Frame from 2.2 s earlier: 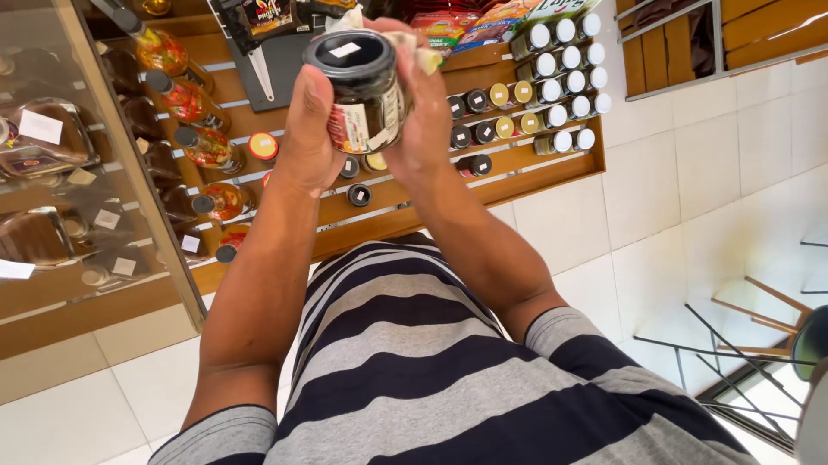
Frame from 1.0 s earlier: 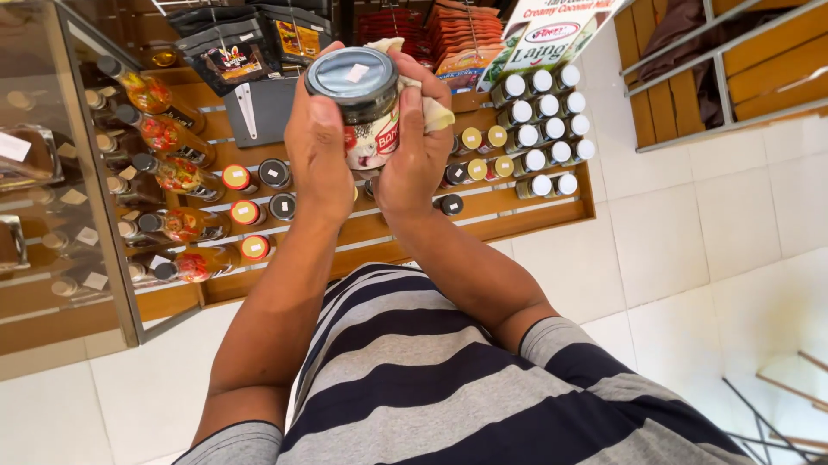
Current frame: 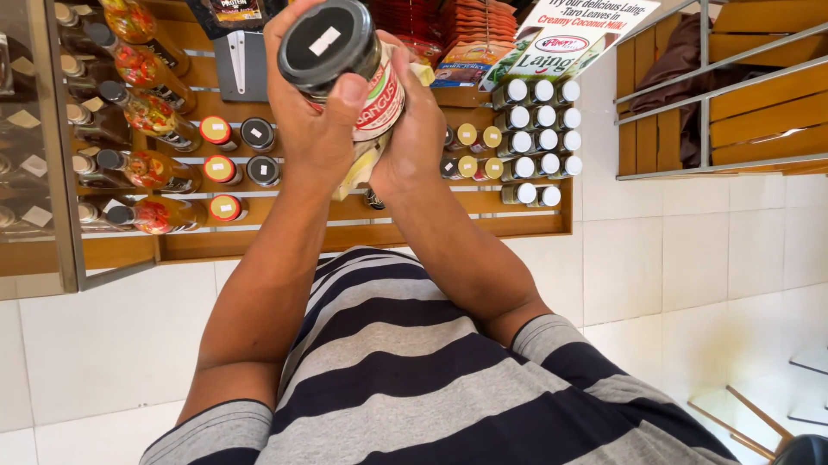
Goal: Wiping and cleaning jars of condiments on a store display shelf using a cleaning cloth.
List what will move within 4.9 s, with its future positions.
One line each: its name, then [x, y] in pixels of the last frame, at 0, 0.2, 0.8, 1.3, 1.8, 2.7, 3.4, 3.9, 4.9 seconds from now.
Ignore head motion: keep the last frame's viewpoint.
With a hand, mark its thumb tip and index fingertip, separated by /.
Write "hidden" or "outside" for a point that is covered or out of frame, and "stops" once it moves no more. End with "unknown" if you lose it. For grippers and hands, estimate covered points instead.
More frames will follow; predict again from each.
black-lidded glass jar with red and white label: [342, 70] [325, 75] [226, 92] [230, 150] [257, 178] [268, 183] [267, 183] [268, 185] [264, 180]
pale yellow cleaning cloth: [369, 149] [360, 155] [291, 165] [282, 205] [287, 228] [290, 235] [296, 241] hidden hidden
left hand: [355, 80]/[317, 18] [341, 85]/[295, 24] [256, 126]/[216, 75] [244, 176]/[226, 131] [264, 205]/[261, 165] [264, 198]/[269, 173] [272, 204]/[270, 172] [270, 210]/[271, 175] [271, 208]/[265, 170]
right hand: [408, 51]/[377, 32] [397, 63]/[366, 42] [295, 100]/[272, 123] [264, 181]/[258, 170] [278, 206]/[277, 204] [288, 217]/[285, 210] [298, 223]/[301, 225] [296, 194]/[312, 168] [293, 198]/[312, 173]

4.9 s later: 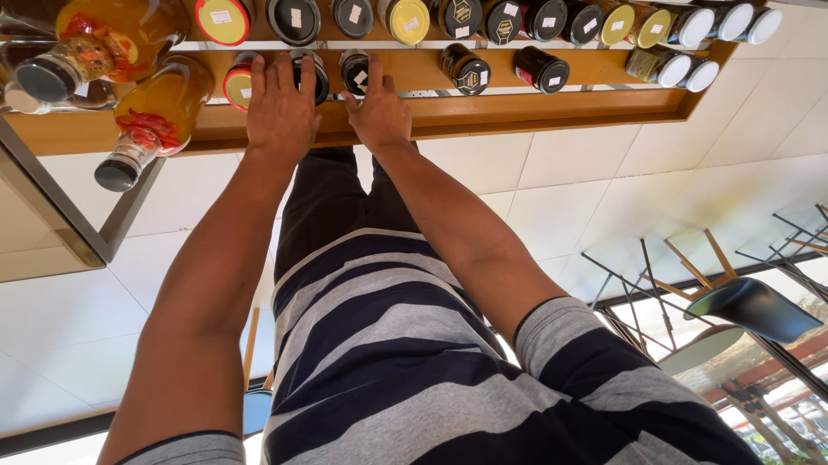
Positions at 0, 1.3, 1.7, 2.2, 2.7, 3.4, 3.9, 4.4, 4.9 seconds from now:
black-lidded glass jar with red and white label: [305, 79] [306, 150] stops
black-lidded glass jar with red and white label: [294, 18] [292, 3] [337, 16] hidden hidden [661, 453] [688, 340] [763, 399] outside
pale yellow cleaning cloth: hidden [343, 44] outside [765, 72] [710, 88] hidden hidden outside outside
left hand: [316, 117]/[303, 55] [295, 50]/outside [379, 75]/outside unknown
right hand: [344, 96]/[372, 54] [345, 57]/[337, 21] outside [694, 58]/outside [731, 128]/[721, 47] unknown

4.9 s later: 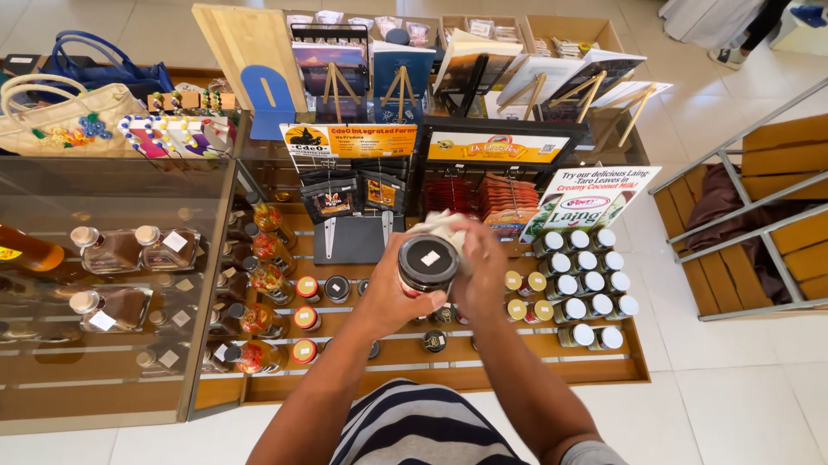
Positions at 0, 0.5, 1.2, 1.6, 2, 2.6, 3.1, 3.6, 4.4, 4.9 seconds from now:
black-lidded glass jar with red and white label: [428, 265] [413, 262] [409, 247] [403, 245] [396, 243] [382, 238] [365, 231] [346, 226] [368, 240] [363, 247]
pale yellow cleaning cloth: [444, 229] [440, 233] [436, 293] [343, 218] [433, 243] [419, 207] [403, 258] [403, 251] [422, 236] [389, 261]
left hand: [441, 297]/[428, 234] [431, 285]/[421, 235] [444, 257]/[383, 211] [425, 275]/[410, 238] [425, 256]/[377, 219] [405, 252]/[371, 210] [393, 240]/[343, 208] [351, 236]/[324, 202] [367, 232]/[343, 211] [376, 254]/[350, 224]
right hand: [471, 241]/[456, 228] [449, 254]/[441, 240] [453, 251]/[432, 245] [377, 262]/[373, 240] [433, 230]/[415, 222] [421, 239]/[416, 226] [413, 239]/[392, 229] [414, 236]/[399, 232] [411, 251]/[412, 230] [397, 230]/[373, 231]

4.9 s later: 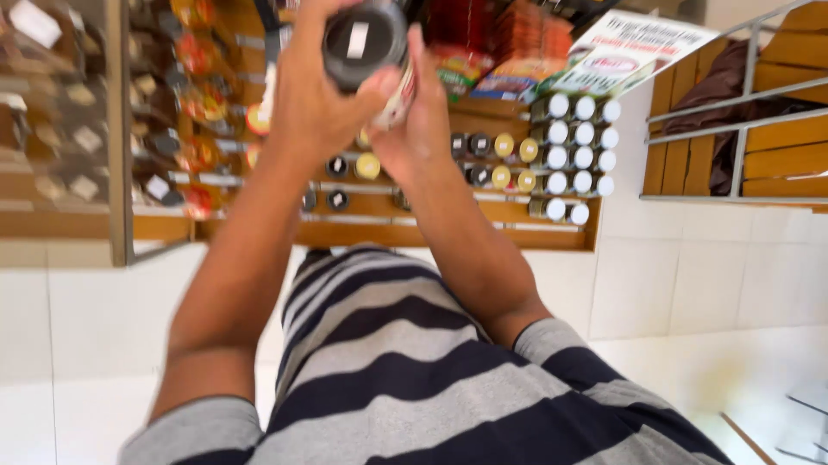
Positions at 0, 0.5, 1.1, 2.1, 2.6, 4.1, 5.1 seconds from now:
black-lidded glass jar with red and white label: [370, 58] [268, 65] [300, 116] [306, 128] [304, 135] [300, 125] [292, 133]
pale yellow cleaning cloth: [394, 83] [354, 96] [318, 184] [320, 197] [320, 197] [316, 198] [326, 84]
left hand: [390, 74]/[350, 8] [294, 111]/[267, 82] [299, 165]/[304, 121] [296, 169]/[314, 143] [293, 168]/[313, 149] [300, 157]/[310, 135] [316, 119]/[316, 98]
right hand: [421, 35]/[384, 30] [349, 74]/[338, 85] [310, 170]/[312, 159] [314, 182]/[316, 165] [315, 182]/[320, 165] [310, 186]/[312, 173] [322, 98]/[319, 76]

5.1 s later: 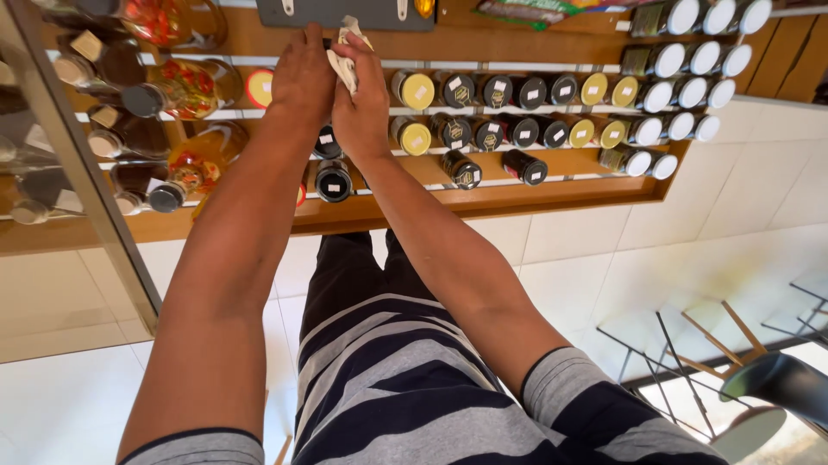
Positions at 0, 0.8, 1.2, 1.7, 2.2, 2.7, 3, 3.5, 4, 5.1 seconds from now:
black-lidded glass jar with red and white label: hidden [469, 190] [560, 369] [561, 361] [402, 351] [507, 381] [673, 424] [656, 377] [698, 334] [744, 432]
pale yellow cleaning cloth: [345, 58] [572, 159] outside outside outside [606, 268] [735, 358] [684, 253] outside [588, 174]
left hand: [328, 82]/[324, 48] [492, 235]/[429, 108] [612, 358]/outside [595, 416]/[587, 324] outside/[315, 270] outside/[590, 279] outside/[673, 323] outside/[738, 365] outside/[751, 237] outside
right hand: [342, 79]/[335, 48] [539, 183]/[575, 138] outside outside/[798, 444] outside [633, 285]/[594, 219] [739, 403]/[741, 297] [733, 259]/[699, 221] outside [753, 243]/[712, 200]

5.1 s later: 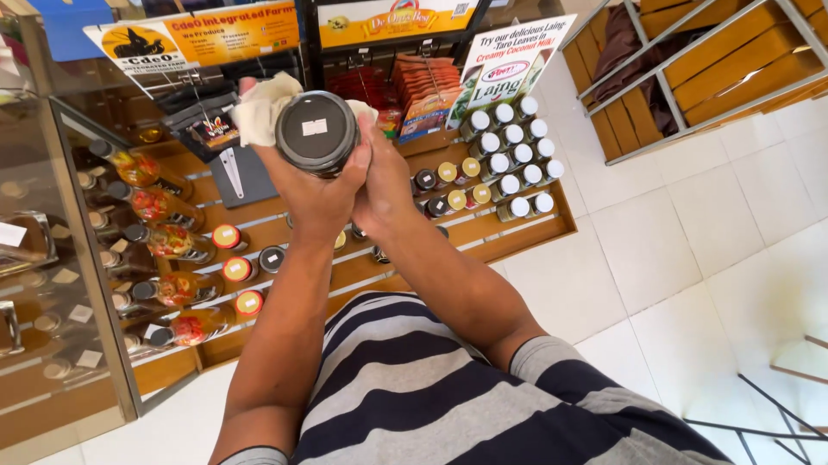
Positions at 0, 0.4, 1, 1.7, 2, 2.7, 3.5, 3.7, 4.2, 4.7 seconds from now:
black-lidded glass jar with red and white label: [318, 134] [322, 148] [338, 169] [334, 161] [311, 140] [280, 157] [252, 181] [253, 199] [270, 220] [284, 239]
pale yellow cleaning cloth: [269, 110] [366, 133] [353, 99] [366, 112] [357, 148] [331, 171] [281, 213] [293, 224] [295, 263] [294, 278]
left hand: [359, 148]/[254, 95] [364, 158]/[283, 116] [363, 172]/[321, 125] [345, 160]/[326, 123] [343, 141]/[275, 112] [310, 164]/[238, 140] [256, 186]/[234, 191] [263, 211]/[243, 199] [275, 239]/[268, 206] [278, 258]/[286, 226]
right hand: [369, 123]/[344, 116] [381, 130]/[349, 122] [373, 134]/[358, 120] [369, 137]/[354, 107] [359, 128]/[334, 124] [326, 152]/[312, 163] [281, 184]/[268, 181] [287, 192]/[280, 204] [287, 255]/[289, 242] [286, 268]/[298, 249]

